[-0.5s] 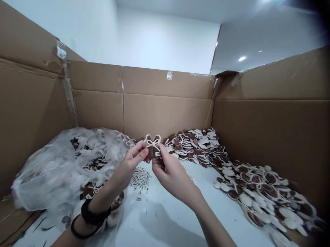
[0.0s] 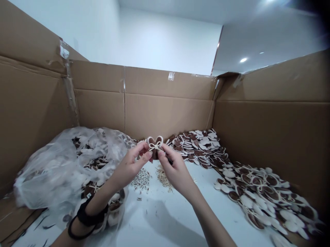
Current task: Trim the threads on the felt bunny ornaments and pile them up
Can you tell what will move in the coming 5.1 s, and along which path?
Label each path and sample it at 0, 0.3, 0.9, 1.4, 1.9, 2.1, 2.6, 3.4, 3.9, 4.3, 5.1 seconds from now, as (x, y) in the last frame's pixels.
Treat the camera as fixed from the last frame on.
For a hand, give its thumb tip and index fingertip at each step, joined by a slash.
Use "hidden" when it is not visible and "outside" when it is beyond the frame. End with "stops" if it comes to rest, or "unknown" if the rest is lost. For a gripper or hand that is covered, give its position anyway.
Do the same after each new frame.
brown felt bunny ornament with cream bow: (155, 148) (153, 147) (155, 147) (148, 142) (149, 144) (148, 144) (149, 144) (150, 148) (152, 155) (152, 156) (143, 141)
black thread snips: (169, 160) (165, 160) (163, 162) (174, 156) (167, 159) (165, 159) (162, 160) (167, 168) (177, 179) (191, 184) hidden
small white label tag: hidden hidden hidden (153, 148) (154, 151) (153, 151) hidden hidden hidden (170, 173) hidden
left hand: (153, 151)/(156, 153) (153, 149)/(156, 150) (153, 149)/(156, 153) (145, 142)/(143, 151) (147, 144)/(146, 150) (146, 144)/(147, 152) (147, 147)/(151, 158) (155, 153)/(152, 164) (156, 158)/(148, 172) (153, 155)/(152, 171) (142, 143)/(143, 147)
right hand: (158, 152)/(154, 157) (156, 155)/(154, 158) (156, 161)/(157, 160) (163, 150)/(156, 149) (160, 156)/(161, 158) (157, 155)/(161, 159) (152, 153)/(159, 158) (155, 157)/(155, 164) (161, 163)/(165, 177) (174, 160)/(173, 177) (147, 149)/(145, 156)

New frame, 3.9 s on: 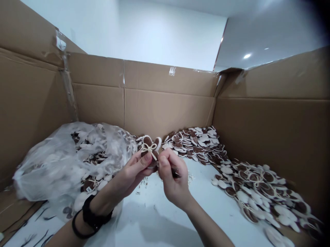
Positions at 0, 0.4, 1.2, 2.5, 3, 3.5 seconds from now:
brown felt bunny ornament with cream bow: (151, 150) (150, 151) (142, 136) (151, 141) (152, 143) (153, 144)
black thread snips: (175, 174) (189, 179) hidden hidden hidden hidden
left hand: (154, 153)/(146, 167) (152, 150)/(151, 166) (141, 138)/(142, 143) (149, 142)/(150, 146) (153, 144)/(155, 146) (152, 145)/(152, 148)
right hand: (159, 158)/(163, 172) (172, 155)/(171, 172) (146, 145)/(144, 151) (153, 149)/(155, 154) (153, 151)/(156, 155) (153, 154)/(151, 154)

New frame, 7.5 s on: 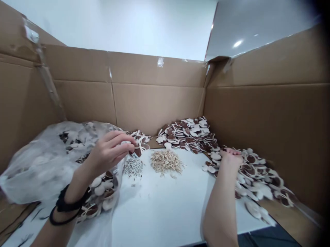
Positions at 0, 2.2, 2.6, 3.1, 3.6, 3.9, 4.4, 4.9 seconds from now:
brown felt bunny ornament with cream bow: (138, 145) (142, 137) (138, 136) (138, 136) (137, 135) (138, 135) (137, 139) (137, 142)
black thread snips: hidden (156, 143) (155, 143) (153, 144) (151, 144) (150, 146) stops
left hand: (130, 146)/(133, 152) (131, 143)/(135, 149) (135, 139)/(136, 154) (134, 138)/(141, 148) (135, 138)/(139, 142) (135, 138)/(139, 141) (130, 135)/(133, 143) (132, 140)/(131, 150)
right hand: (231, 132)/(226, 131) (144, 134)/(147, 147) (152, 129)/(150, 144) (142, 136)/(148, 146) (141, 138)/(144, 145) (141, 142)/(142, 146) (139, 145)/(138, 148) (139, 138)/(142, 148)

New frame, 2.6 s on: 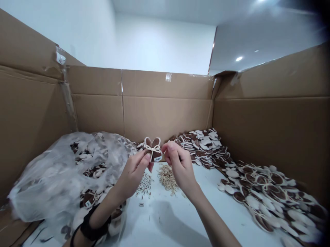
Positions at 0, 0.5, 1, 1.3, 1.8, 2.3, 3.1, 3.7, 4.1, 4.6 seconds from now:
brown felt bunny ornament with cream bow: (153, 150) (153, 150) (151, 148) (152, 148) (150, 152) (151, 156) (153, 163) (154, 161) (147, 151) (146, 149)
black thread snips: (171, 158) (169, 158) (166, 158) (164, 160) (163, 162) (166, 162) hidden hidden hidden hidden
small white label tag: hidden hidden hidden hidden hidden hidden hidden (161, 172) (149, 160) hidden
left hand: (150, 153)/(150, 169) (148, 152)/(155, 162) (150, 151)/(152, 156) (149, 151)/(153, 155) (144, 148)/(147, 156) (146, 154)/(144, 165) (146, 154)/(150, 153) (146, 153)/(151, 155) (145, 147)/(147, 156) (143, 145)/(145, 152)
right hand: (168, 143)/(165, 158) (157, 150)/(163, 160) (155, 151)/(158, 159) (154, 155)/(156, 160) (152, 159)/(151, 162) (155, 152)/(157, 162) (156, 154)/(159, 168) (160, 149)/(159, 164) (162, 143)/(159, 153) (146, 154)/(156, 158)

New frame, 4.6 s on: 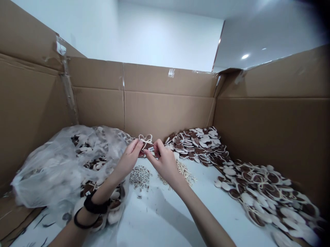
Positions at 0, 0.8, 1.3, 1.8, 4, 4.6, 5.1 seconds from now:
brown felt bunny ornament with cream bow: (146, 144) (144, 144) (143, 143) (140, 140) hidden hidden hidden
black thread snips: hidden hidden (164, 173) hidden hidden hidden (186, 147)
left hand: (143, 140)/(145, 147) (149, 145)/(148, 154) (142, 145)/(141, 154) (141, 141)/(141, 153) unknown
right hand: (146, 149)/(156, 153) (152, 149)/(153, 155) (170, 140)/(172, 155) (141, 157)/(143, 162) unknown

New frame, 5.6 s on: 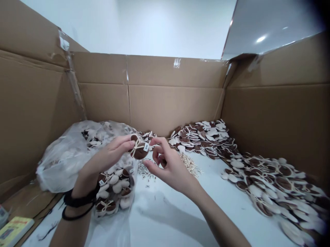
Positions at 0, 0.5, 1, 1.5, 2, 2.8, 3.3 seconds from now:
brown felt bunny ornament with cream bow: (139, 148) (147, 153) (149, 142) (149, 138) (154, 141) (162, 140) (150, 132)
black thread snips: (161, 163) (163, 161) (161, 154) (164, 152) (167, 153) (179, 156) (179, 161)
small white label tag: (146, 147) (156, 156) (156, 149) hidden hidden hidden (180, 147)
left hand: (138, 142)/(137, 153) (146, 141)/(141, 155) (150, 143)/(150, 148) (150, 139)/(148, 152) (154, 143)/(152, 158) (164, 143)/(163, 151) (147, 136)/(145, 143)
right hand: (144, 162)/(150, 150) (148, 160)/(145, 163) (147, 155)/(147, 153) (153, 148)/(157, 152) (153, 149)/(166, 153) (166, 144)/(169, 157) (185, 137)/(184, 150)

